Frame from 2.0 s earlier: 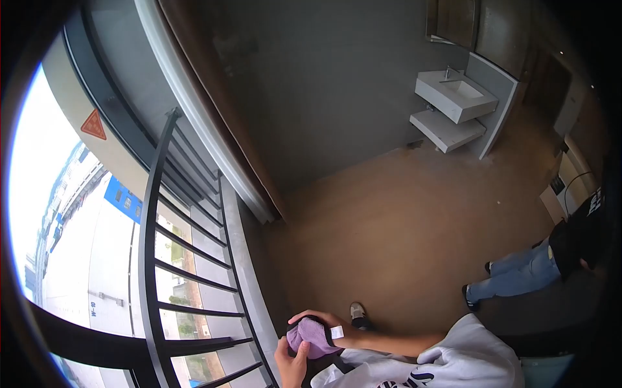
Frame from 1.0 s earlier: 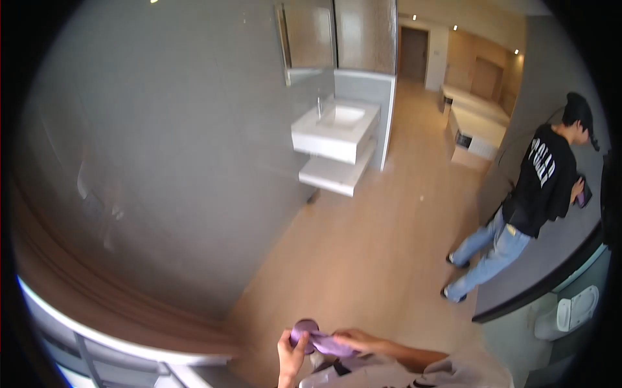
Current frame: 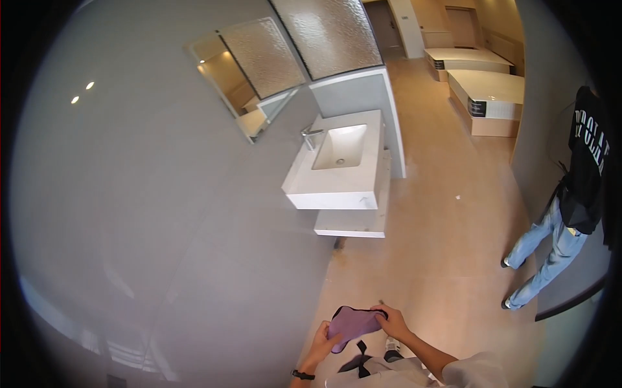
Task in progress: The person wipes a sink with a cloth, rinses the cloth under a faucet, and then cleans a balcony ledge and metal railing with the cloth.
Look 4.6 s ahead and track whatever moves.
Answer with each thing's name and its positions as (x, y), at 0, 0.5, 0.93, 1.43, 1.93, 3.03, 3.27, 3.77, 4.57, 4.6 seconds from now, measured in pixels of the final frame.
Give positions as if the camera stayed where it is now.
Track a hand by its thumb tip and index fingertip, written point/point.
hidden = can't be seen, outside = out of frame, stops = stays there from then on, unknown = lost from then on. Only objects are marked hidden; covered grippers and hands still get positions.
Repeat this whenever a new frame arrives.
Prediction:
purple and dark gray cleaning cloth: (353, 325) (389, 257) (362, 161) (364, 183) (369, 158) (368, 122) (366, 125) (360, 124) (320, 135) (320, 135)
left hand: (341, 335)/(335, 328) (372, 248)/(374, 241) (341, 183)/(340, 178) (341, 195)/(340, 188) (345, 193)/(337, 187) (344, 191)/(334, 190) (344, 191)/(334, 189) (349, 192)/(341, 197) stops
right hand: (377, 317)/(373, 310) (410, 253)/(409, 244) (377, 172)/(374, 166) (360, 192)/(359, 180) (371, 161)/(368, 150) (366, 124)/(362, 117) (363, 122)/(359, 116) (357, 119)/(356, 117) (305, 131)/(309, 136) (305, 130)/(309, 135)

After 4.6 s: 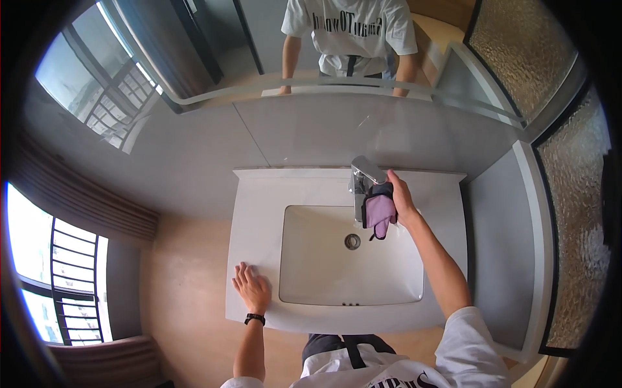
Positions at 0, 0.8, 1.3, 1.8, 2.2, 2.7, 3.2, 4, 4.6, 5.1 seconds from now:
purple and dark gray cleaning cloth: (379, 210) (346, 232) (351, 235) (349, 238) (346, 238) (352, 240) (357, 246) (351, 245) (357, 245) (354, 254)
left hand: (258, 278)/(249, 266) (256, 279)/(248, 266) (257, 279)/(248, 267) (256, 280)/(247, 267) (255, 279)/(247, 266) (311, 267)/(300, 246) (357, 237)/(364, 240) (348, 227)/(359, 230) (349, 229)/(364, 231) (348, 240)/(359, 242)
right hand: (387, 170)/(377, 182) (357, 232)/(353, 218) (360, 230)/(361, 216) (359, 242)/(356, 223) (354, 227)/(354, 220) (352, 226)/(347, 221) (365, 229)/(371, 220) (353, 226)/(352, 229) (376, 175)/(372, 197) (374, 172)/(371, 194)

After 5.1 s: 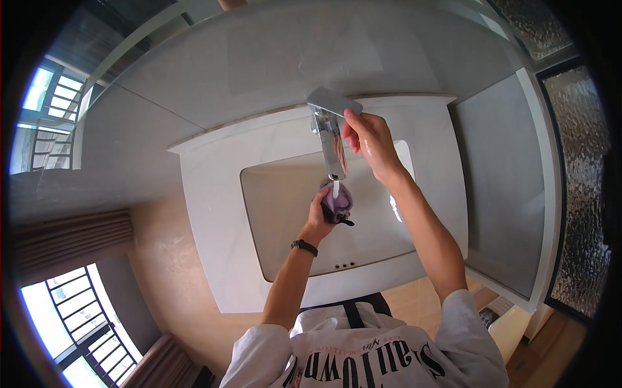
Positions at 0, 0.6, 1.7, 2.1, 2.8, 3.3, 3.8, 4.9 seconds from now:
purple and dark gray cleaning cloth: (336, 203) (334, 230) (340, 233) (333, 205) (336, 194) (333, 197) (333, 200) (339, 224)
left hand: (326, 188)/(339, 187) (351, 239)/(350, 230) (343, 244)/(338, 238) (336, 216)/(328, 204) (344, 188)/(342, 180) (322, 184)/(338, 183) (321, 190)/(339, 184) (333, 227)/(334, 221)
right hand: (346, 109)/(347, 139) (342, 232)/(328, 212) (337, 235)/(337, 225) (338, 200)/(338, 191) (349, 101)/(348, 129) (352, 102)/(349, 131) (348, 103)/(345, 131) (342, 233)/(344, 227)

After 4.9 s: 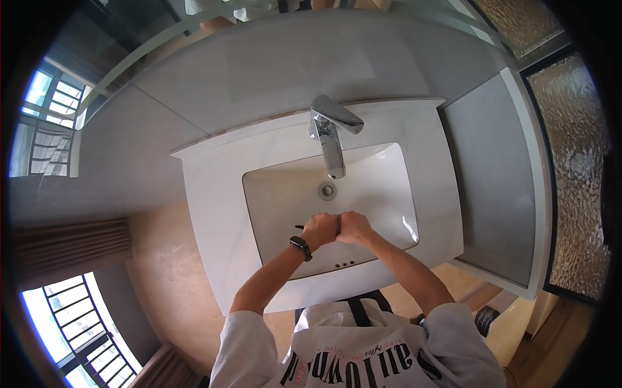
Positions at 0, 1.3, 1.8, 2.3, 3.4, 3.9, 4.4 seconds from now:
purple and dark gray cleaning cloth: (337, 226) (335, 239) (319, 215) (325, 230) (310, 226) (285, 232) (217, 310)
left hand: (332, 229)/(332, 223) (332, 246)/(329, 236) (331, 226)/(328, 221) (323, 240)/(319, 238) (299, 224)/(299, 221) (276, 233)/(272, 234) (222, 319)/(212, 317)
right hand: (341, 234)/(343, 229) (334, 252)/(338, 249) (338, 227)/(321, 211) (326, 233)/(327, 231) (318, 243)/(320, 234) (290, 247)/(290, 243) (220, 310)/(215, 301)

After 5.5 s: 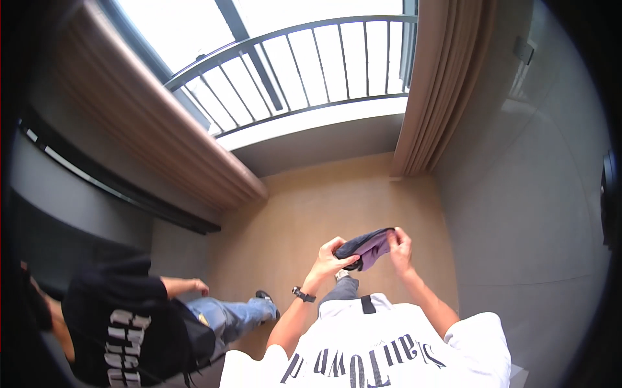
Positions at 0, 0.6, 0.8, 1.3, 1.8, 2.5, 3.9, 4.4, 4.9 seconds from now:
purple and dark gray cleaning cloth: (365, 248) (365, 166) (357, 155) (326, 121) (353, 117) (344, 86) (374, 102) (370, 113) (355, 97)
left hand: (359, 255)/(349, 251) (347, 156)/(348, 161) (347, 143)/(349, 144) (332, 121)/(329, 121) (353, 107)/(352, 112) (342, 88)/(342, 84) (317, 54)/(313, 56) (320, 60)/(318, 64) (320, 57)/(321, 61)
right hand: (388, 231)/(386, 235) (386, 161)/(393, 167) (367, 158)/(366, 167) (323, 134)/(323, 131) (354, 124)/(354, 127) (351, 89)/(346, 89) (364, 99)/(365, 100) (368, 108)/(368, 106) (351, 97)/(352, 96)

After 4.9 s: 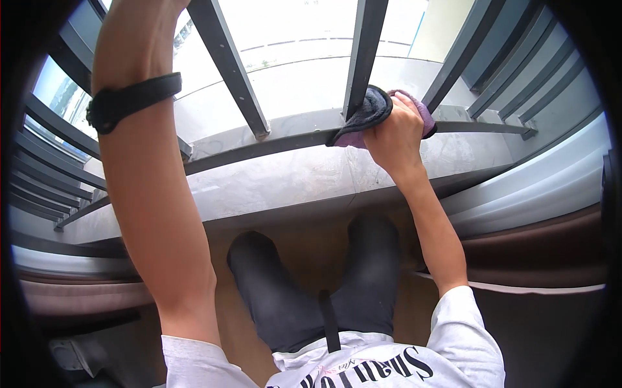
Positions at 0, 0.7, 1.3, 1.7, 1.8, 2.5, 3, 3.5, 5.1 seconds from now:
purple and dark gray cleaning cloth: (382, 117) (275, 191) (453, 153) (390, 152) (363, 144) (254, 186) (442, 150) (501, 156) (332, 99)
right hand: (366, 114)/(371, 111) (242, 208)/(240, 179) (446, 145)/(448, 128) (371, 142)/(370, 132) (333, 140)/(334, 136) (234, 201)/(226, 175) (429, 145)/(429, 127) (495, 150)/(500, 140) (321, 120)/(313, 97)

